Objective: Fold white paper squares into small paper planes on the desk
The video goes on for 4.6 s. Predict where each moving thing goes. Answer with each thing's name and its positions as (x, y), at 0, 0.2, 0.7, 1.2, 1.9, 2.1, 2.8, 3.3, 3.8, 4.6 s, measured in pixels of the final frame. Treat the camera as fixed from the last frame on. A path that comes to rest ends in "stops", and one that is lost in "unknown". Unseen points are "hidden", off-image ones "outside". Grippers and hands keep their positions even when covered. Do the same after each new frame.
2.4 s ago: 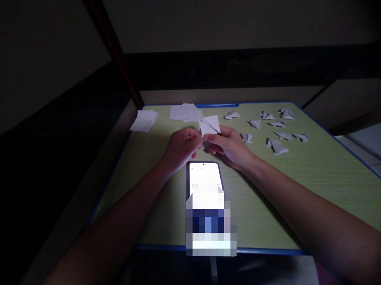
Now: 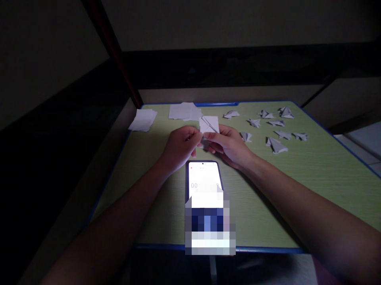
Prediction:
partly folded white paper square: (209, 126) (209, 125) (207, 125) (206, 125) (206, 125) (206, 125) (207, 124) (207, 125) (206, 126) (199, 126)

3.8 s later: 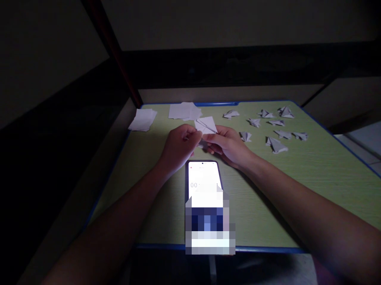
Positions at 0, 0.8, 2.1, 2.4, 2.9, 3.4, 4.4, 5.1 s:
partly folded white paper square: (206, 126) (198, 126) (197, 129) (197, 129) (197, 129) (197, 129) (199, 132) (199, 133)

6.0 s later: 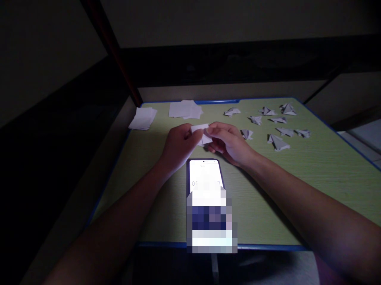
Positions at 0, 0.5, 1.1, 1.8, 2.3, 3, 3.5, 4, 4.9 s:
partly folded white paper square: (202, 133) (202, 133) (199, 131) (197, 128) (196, 127) (198, 128) stops

